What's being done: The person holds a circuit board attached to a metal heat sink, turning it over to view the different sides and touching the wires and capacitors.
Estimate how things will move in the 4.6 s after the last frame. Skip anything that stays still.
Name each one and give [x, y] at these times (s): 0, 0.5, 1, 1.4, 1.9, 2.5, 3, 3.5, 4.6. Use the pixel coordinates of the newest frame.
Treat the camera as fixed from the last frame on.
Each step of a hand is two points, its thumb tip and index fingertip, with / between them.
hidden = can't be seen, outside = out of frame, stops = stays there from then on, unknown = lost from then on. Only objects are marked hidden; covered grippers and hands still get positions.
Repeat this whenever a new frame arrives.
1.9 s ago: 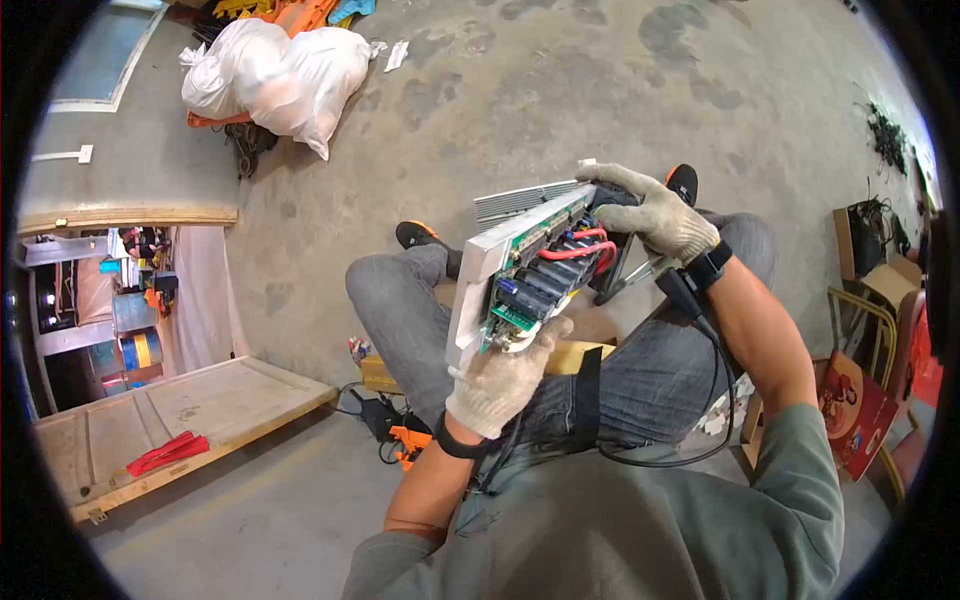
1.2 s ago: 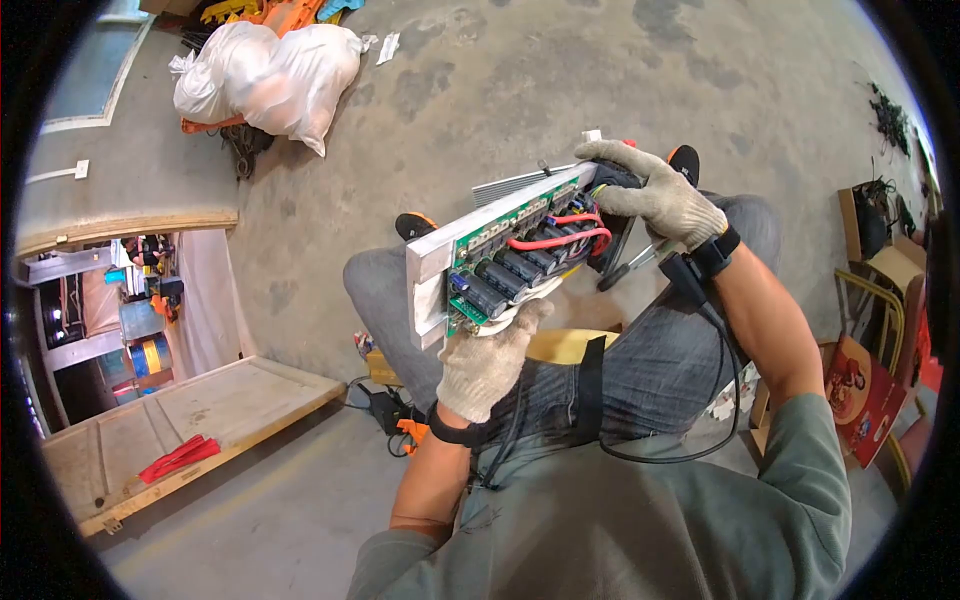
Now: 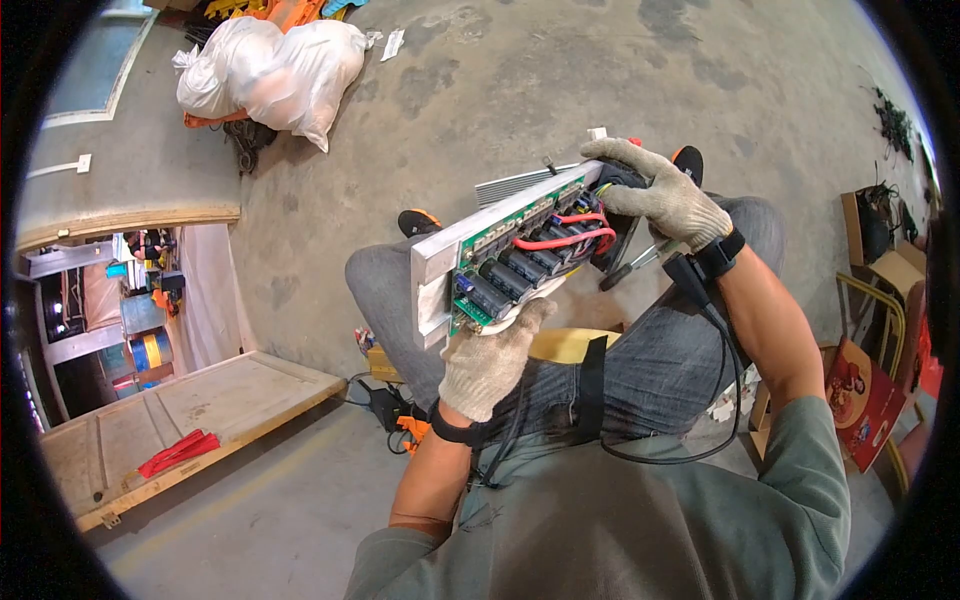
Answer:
green circuit board on metal heat sink: [519, 253] [516, 229] [509, 220] [499, 226] [495, 228] [498, 227] [506, 230] stops
left hand: [545, 316]/[541, 300] [573, 302]/[542, 274] [568, 287]/[531, 269] [502, 255]/[495, 244] [490, 252]/[482, 241] [477, 253]/[471, 234] [440, 222]/[448, 209] [438, 219]/[446, 207] [453, 207]/[471, 205]
right hand: [612, 203]/[590, 156] [605, 191]/[585, 179] [606, 188]/[579, 188] [615, 198]/[586, 201] [614, 198]/[582, 200] [616, 193]/[578, 201] [622, 190]/[581, 207] [623, 198]/[582, 209] [624, 206]/[581, 215]

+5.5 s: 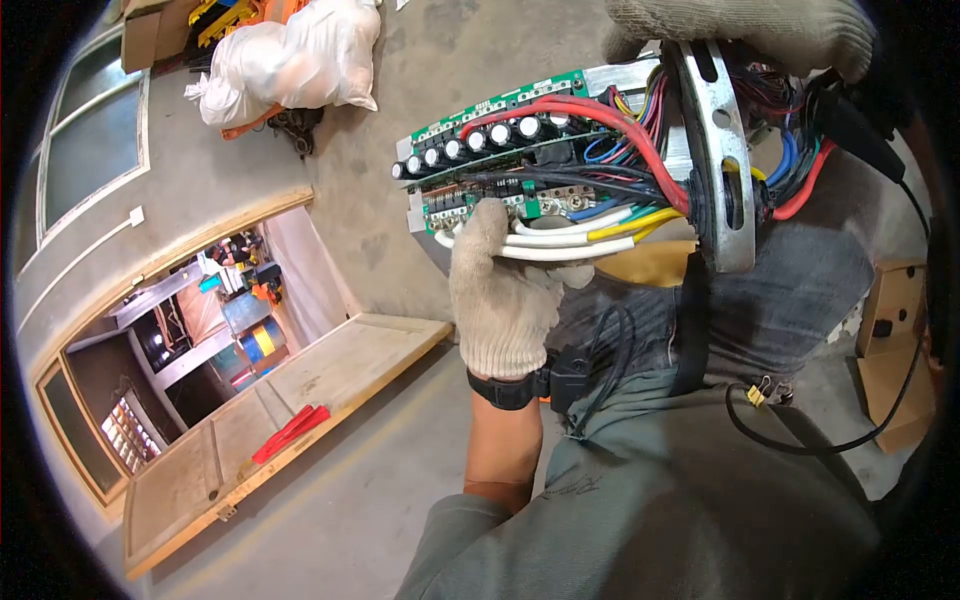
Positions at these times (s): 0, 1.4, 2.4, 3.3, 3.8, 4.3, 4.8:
green circuit board on metal heat sink: [558, 165] [554, 159] [542, 163] [536, 161] [531, 162] [529, 152] [536, 150]
left hand: [479, 202]/[515, 181] [488, 201]/[522, 187] [496, 206]/[508, 187] [497, 202]/[512, 189] [495, 201]/[518, 192] [489, 198]/[509, 182] [498, 181]/[513, 166]
right hand: [644, 49]/[624, 68] [633, 74]/[632, 87] [632, 79]/[641, 88] [647, 70]/[657, 77] [639, 34]/[646, 80] [630, 22]/[629, 76] [635, 64]/[621, 80]

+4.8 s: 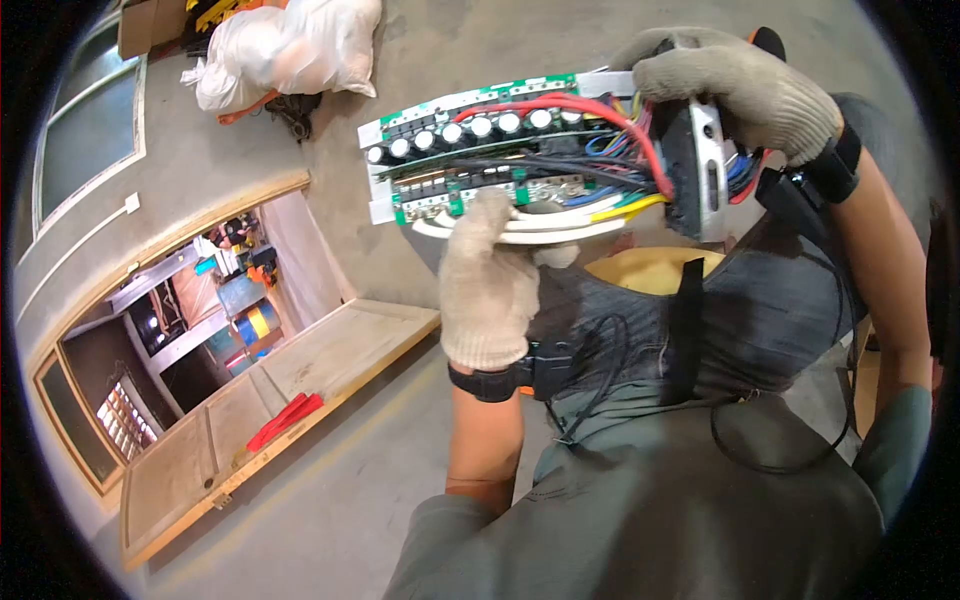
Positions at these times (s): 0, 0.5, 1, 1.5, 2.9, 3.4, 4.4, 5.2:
green circuit board on metal heat sink: [533, 157] [549, 164] [537, 154] [509, 153] [580, 141] [623, 140] [669, 157] [634, 156]
left hand: [492, 191]/[508, 172] [496, 192]/[513, 177] [516, 191]/[522, 169] [525, 205]/[520, 169] [638, 273]/[615, 246] [689, 304]/[598, 226] [662, 276]/[600, 203] [595, 246]/[525, 183]
right hand: [641, 72]/[624, 85] [656, 106]/[638, 101] [667, 121]/[638, 79] [679, 131]/[625, 31] [670, 113]/[606, 58] [685, 117]/[607, 62] [684, 115]/[611, 55] [668, 116]/[621, 35]

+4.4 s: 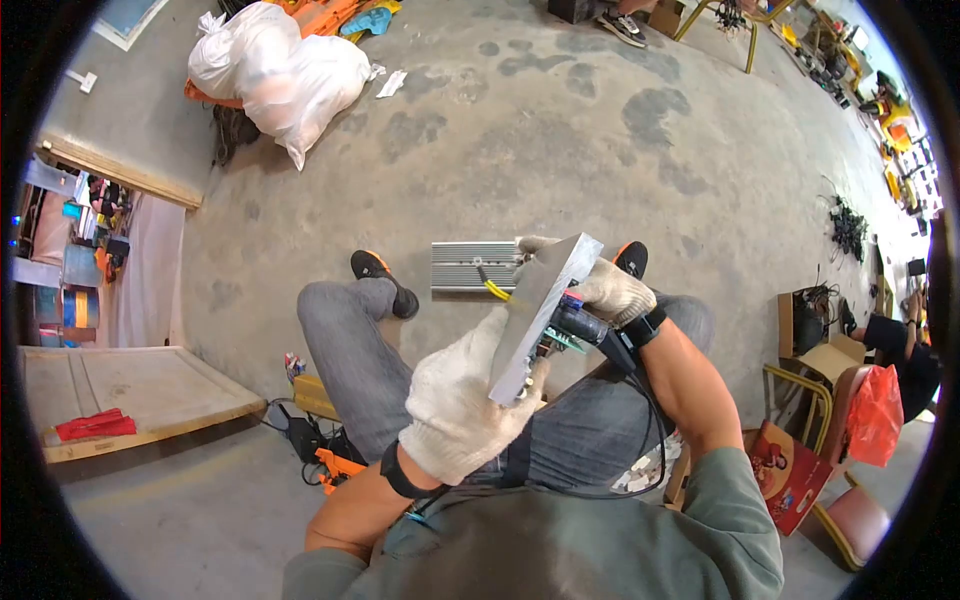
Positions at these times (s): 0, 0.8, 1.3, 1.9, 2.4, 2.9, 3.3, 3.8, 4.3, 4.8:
green circuit board on metal heat sink: [549, 312] [527, 308] [532, 308] [528, 310] [461, 284] [450, 280] stops
left hand: [540, 363]/[522, 321] [506, 344]/[489, 300] [507, 345]/[489, 300] [506, 349]/[490, 303] [473, 339]/[472, 328] [450, 324]/[434, 297] [444, 323]/[427, 287] [427, 328]/[411, 292] [427, 331]/[408, 291] [434, 329]/[420, 292]
right hand: [562, 293]/[528, 247] [548, 292]/[537, 235] [547, 294]/[537, 236] [550, 290]/[538, 239] [553, 295]/[536, 255] [555, 291]/[544, 256] [559, 295]/[549, 256] [560, 303]/[552, 249] [565, 301]/[551, 263] [567, 300]/[552, 258]

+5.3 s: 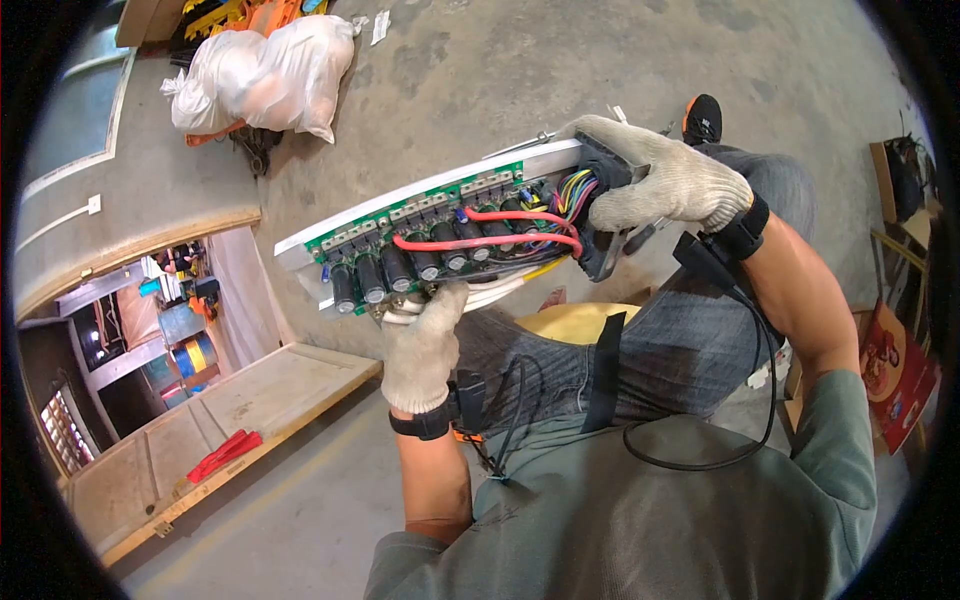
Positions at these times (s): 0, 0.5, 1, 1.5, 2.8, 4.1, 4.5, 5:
green circuit board on metal heat sink: [447, 235] [457, 270] [459, 277] [457, 274] [455, 267] [457, 261] [458, 257] [454, 252]
left hand: [456, 286]/[444, 261] [484, 338]/[474, 294] [474, 336]/[476, 311] [478, 335]/[473, 314] [491, 332]/[465, 307] [496, 315]/[477, 301] [499, 317]/[482, 298] [502, 324]/[497, 310]
right hand: [599, 215]/[576, 156] [614, 204]/[569, 120] [615, 205]/[572, 128] [613, 202]/[574, 131] [609, 208]/[579, 129] [609, 199]/[572, 127] [610, 193]/[578, 127] [603, 192]/[581, 141]

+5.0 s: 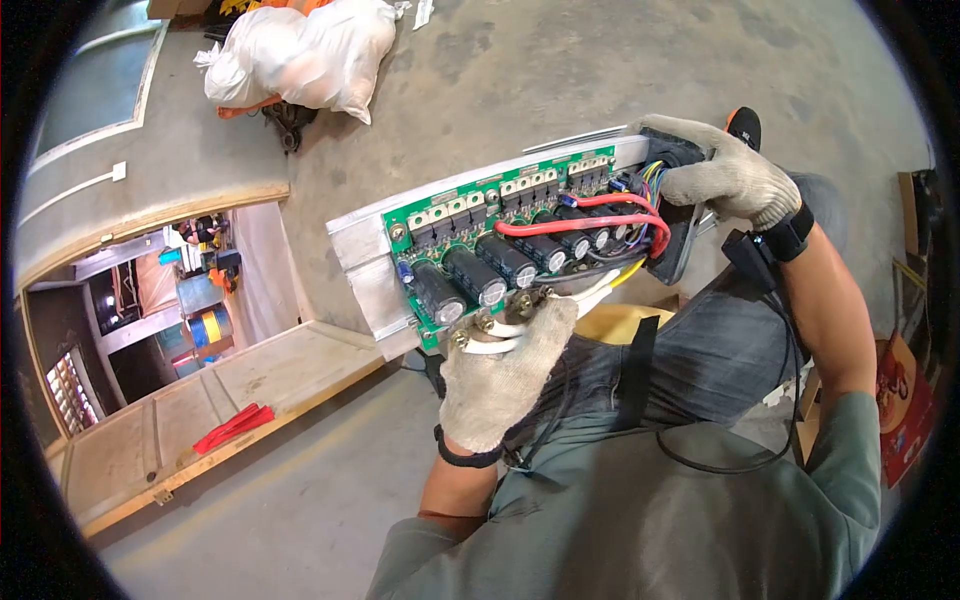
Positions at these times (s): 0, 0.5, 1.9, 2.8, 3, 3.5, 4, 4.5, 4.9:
left hand: [559, 313]/[554, 297] [572, 318]/[550, 298] [579, 322]/[553, 298] unknown

